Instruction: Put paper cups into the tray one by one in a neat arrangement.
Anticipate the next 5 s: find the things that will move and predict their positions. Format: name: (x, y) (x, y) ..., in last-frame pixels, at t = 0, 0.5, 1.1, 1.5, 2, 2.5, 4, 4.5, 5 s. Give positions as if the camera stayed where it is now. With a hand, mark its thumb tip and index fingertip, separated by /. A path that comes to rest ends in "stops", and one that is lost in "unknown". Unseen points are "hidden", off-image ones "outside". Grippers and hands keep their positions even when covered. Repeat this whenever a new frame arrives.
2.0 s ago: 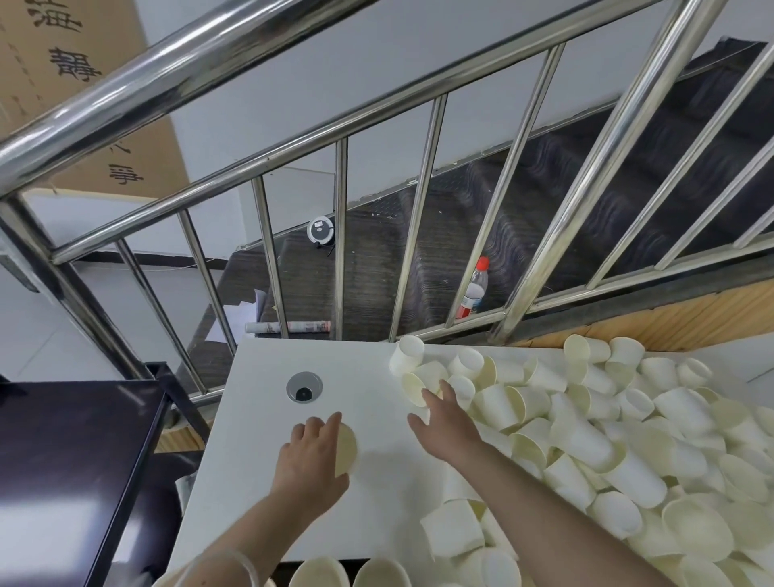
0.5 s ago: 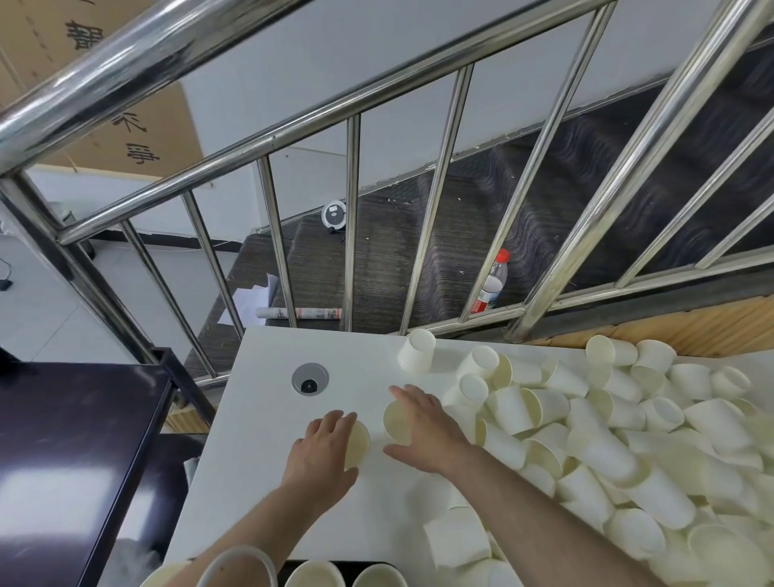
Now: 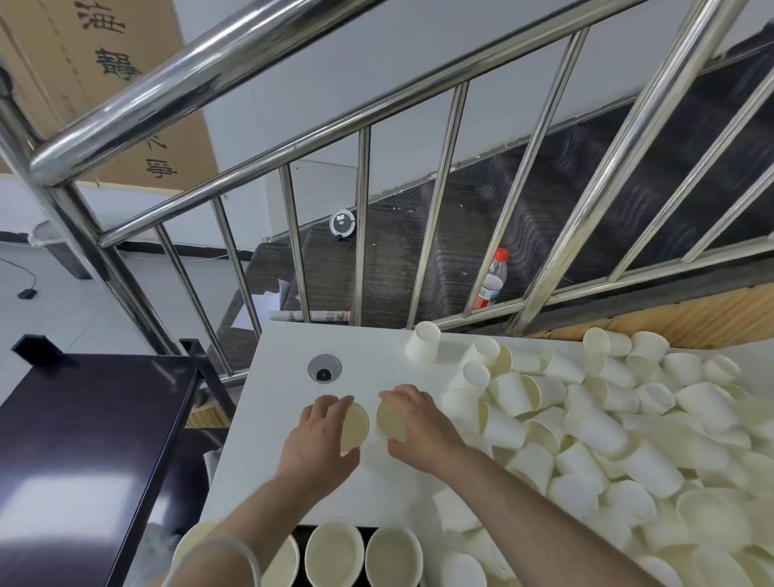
white paper cup: (350, 430) (255, 522) outside outside outside outside hidden hidden hidden
white paper cup: (394, 419) (340, 506) outside outside outside outside outside hidden hidden
left hand: (358, 440)/(351, 389) (272, 539)/(263, 459) outside/(177, 563) outside/(201, 584) outside/(210, 582) outside/(216, 582) (358, 444)/(356, 409) (383, 410)/(380, 384) (386, 396)/(381, 372)
right hand: (392, 436)/(382, 389) (332, 531)/(325, 454) outside outside outside outside (406, 432)/(407, 398) (425, 358)/(421, 325) (420, 353)/(420, 339)

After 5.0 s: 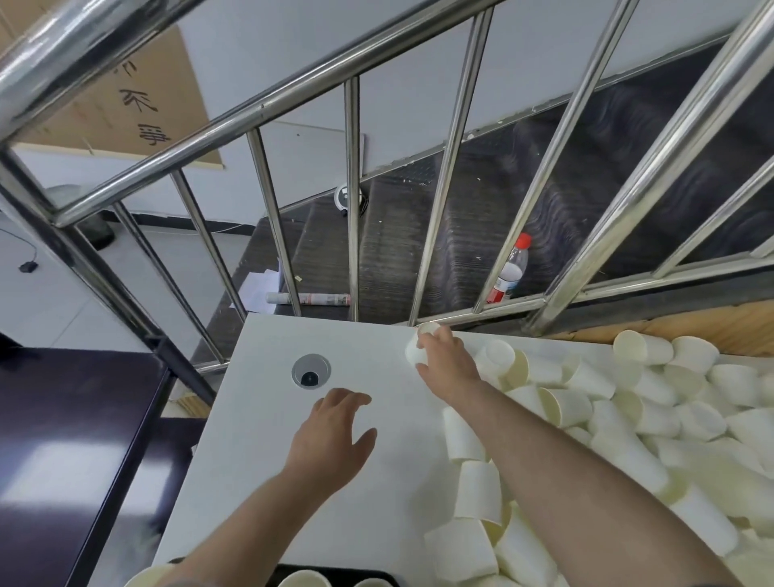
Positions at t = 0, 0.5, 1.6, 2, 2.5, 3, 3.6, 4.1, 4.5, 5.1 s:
white paper cup: (422, 345) (418, 351) (353, 453) (374, 456) (374, 456) (374, 456) (357, 455) (325, 486) outside outside
white paper cup: hidden hidden (474, 383) (466, 376) (395, 397) (408, 416) (413, 428) (411, 441) (393, 536) outside
left hand: (374, 419)/(370, 387) (366, 424)/(361, 391) (350, 460)/(358, 401) (385, 460)/(367, 394) (407, 417)/(374, 353) (407, 448)/(393, 375) (355, 461)/(360, 407) (345, 474)/(342, 405) (311, 585)/(302, 473) outside/(320, 560)
right hand: (420, 359)/(421, 341) (439, 354)/(433, 356) (462, 388)/(474, 364) (473, 365)/(477, 345) (418, 379)/(399, 377) (425, 406)/(413, 391) (408, 433)/(414, 389) (402, 468)/(397, 409) (379, 579)/(374, 485) outside/(344, 571)

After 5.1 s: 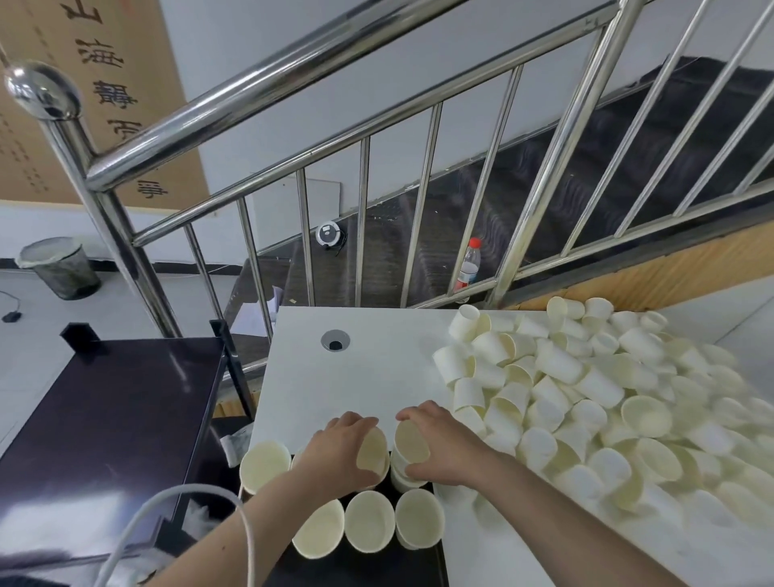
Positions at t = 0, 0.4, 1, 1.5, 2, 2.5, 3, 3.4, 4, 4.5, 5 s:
white paper cup: (411, 443) (410, 461) (414, 456) stops
white paper cup: (451, 364) (451, 364) (451, 364) (446, 364) (443, 368) (407, 374) (406, 384) (403, 390) (396, 393) (386, 393) (390, 395)
white paper cup: (460, 427) (460, 427) (460, 427) (460, 427) (460, 427) (460, 427) (460, 427) (460, 427) (446, 433) (417, 415) (419, 399)
white paper cup: (469, 396) (469, 396) (469, 396) (469, 396) (469, 396) (468, 394) (467, 392) (466, 391) (452, 392) (437, 378) (445, 383)
left hand: (377, 470)/(379, 411) (370, 474)/(368, 431) (384, 430)/(377, 398) (406, 380)/(400, 362) (409, 371)/(402, 356) (414, 371)/(396, 352) (416, 389)/(406, 351) (409, 392)/(407, 356) (401, 396)/(398, 360) (393, 395)/(387, 359) (395, 398)/(391, 361)
right hand: (408, 464)/(395, 410) (411, 471)/(405, 428) (412, 437)/(412, 403) (444, 370)/(446, 346) (444, 368)/(444, 349) (418, 380)/(421, 376) (443, 373)/(444, 362) (467, 407)/(481, 395) (461, 418)/(461, 408) (430, 403)/(429, 396) (429, 400)/(417, 397)

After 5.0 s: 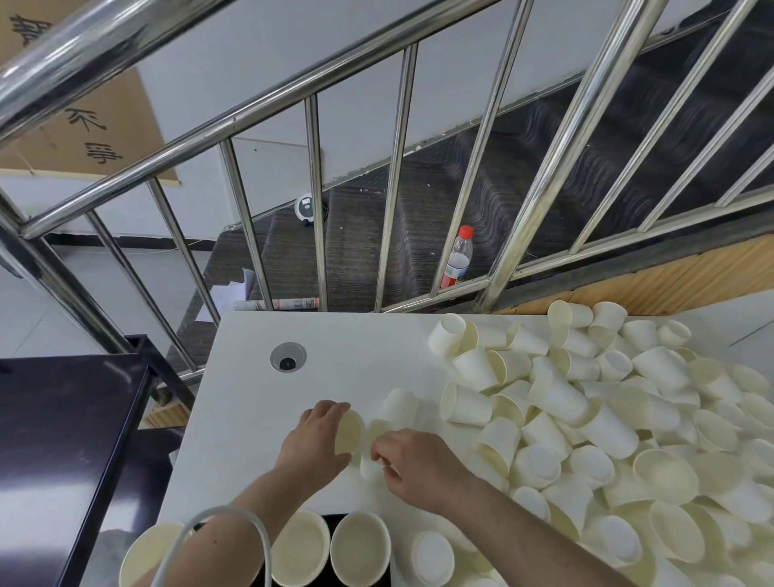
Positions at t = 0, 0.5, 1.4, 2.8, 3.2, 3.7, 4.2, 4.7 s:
white paper cup: (347, 433) (353, 437) (282, 446) (167, 557) (174, 553) (166, 551) (157, 548) (157, 548)
white paper cup: (379, 450) (385, 463) (353, 450) (219, 570) (226, 564) stops
white paper cup: (398, 409) (398, 409) (398, 409) (398, 409) (398, 409) (398, 409) (398, 409) (415, 424)
left hand: (348, 449)/(347, 396) (354, 451)/(355, 399) (289, 465)/(279, 404) (166, 586)/(160, 511) (170, 576)/(165, 531) (205, 533)/(199, 470) (302, 476)/(301, 426) (349, 447)/(347, 407)
right hand: (388, 458)/(375, 450) (377, 490)/(369, 428) (339, 472)/(336, 410) outside/(224, 516) outside/(237, 522) (239, 551)/(259, 499) (380, 464)/(388, 422) (432, 441)/(421, 410)

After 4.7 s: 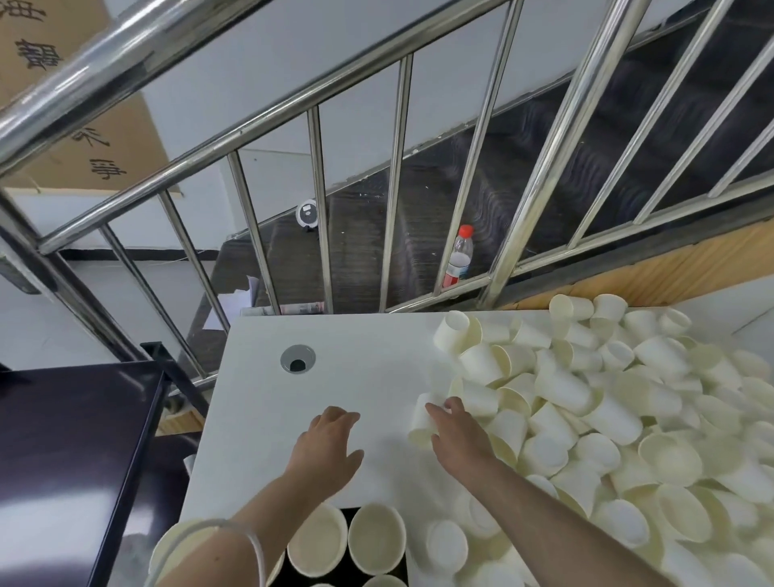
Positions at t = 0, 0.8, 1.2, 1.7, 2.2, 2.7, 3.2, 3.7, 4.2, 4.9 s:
white paper cup: (424, 419) (393, 431) (379, 423) (379, 420) (370, 418) (365, 420) (331, 450) (325, 511) (327, 522) (331, 520)
white paper cup: (475, 397) (475, 397) (463, 397) (446, 392) (419, 403) (413, 410) (400, 433) (388, 515) (377, 528) (377, 525)
left hand: (362, 442)/(358, 404) (396, 444)/(396, 395) (384, 433)/(381, 387) (386, 431)/(380, 386) (379, 428)/(371, 384) (370, 434)/(367, 384) (344, 474)/(327, 409) (330, 560)/(321, 473) (324, 574)/(323, 485) (327, 561)/(326, 497)
right hand: (441, 434)/(429, 405) (424, 411)/(427, 402) (465, 411)/(463, 369) (441, 404)/(448, 393) (418, 426)/(426, 402) (411, 425)/(401, 381) (390, 461)/(380, 401) (372, 558)/(363, 477) (363, 567)/(365, 479) (368, 565)/(374, 488)

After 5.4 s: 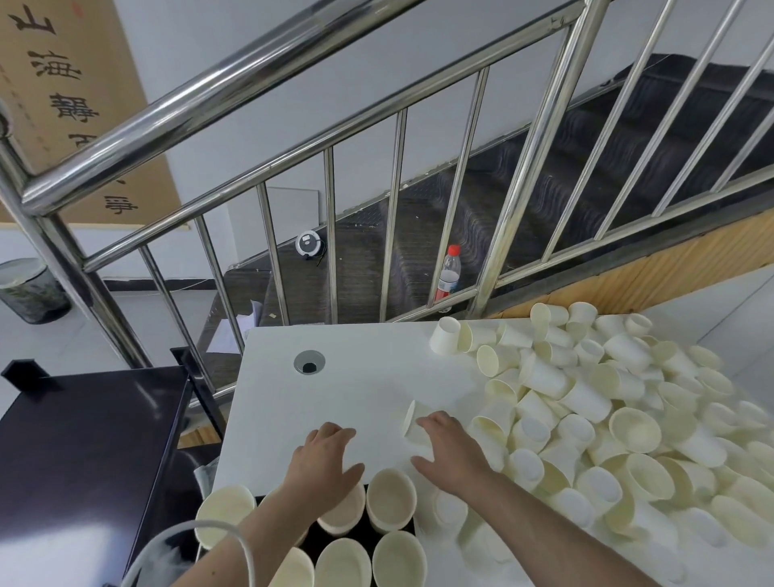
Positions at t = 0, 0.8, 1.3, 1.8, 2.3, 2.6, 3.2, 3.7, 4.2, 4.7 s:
white paper cup: (418, 421) (408, 437) (390, 401) (384, 368) (394, 350) (410, 336) (410, 336) (410, 336) (401, 351) (384, 359)
white paper cup: (445, 335) (445, 335) (445, 335) (443, 335) (440, 341) (433, 344) (413, 367) (423, 379) (427, 384) (416, 385)
left hand: (364, 456)/(355, 418) (404, 429)/(383, 397) (399, 408)/(381, 372) (383, 392)/(373, 357) (383, 397)/(383, 365) (401, 389)/(384, 358) (418, 372)/(399, 340) (420, 388)/(406, 347) (390, 394)/(386, 362) (378, 399)/(372, 358)
right hand: (411, 450)/(417, 415) (412, 443)/(412, 412) (414, 416)/(412, 384) (446, 341)/(451, 322) (442, 335)/(440, 320) (437, 330)/(438, 318) (430, 349)/(422, 352) (438, 368)/(426, 359) (417, 386)/(425, 353) (416, 395)/(406, 357)

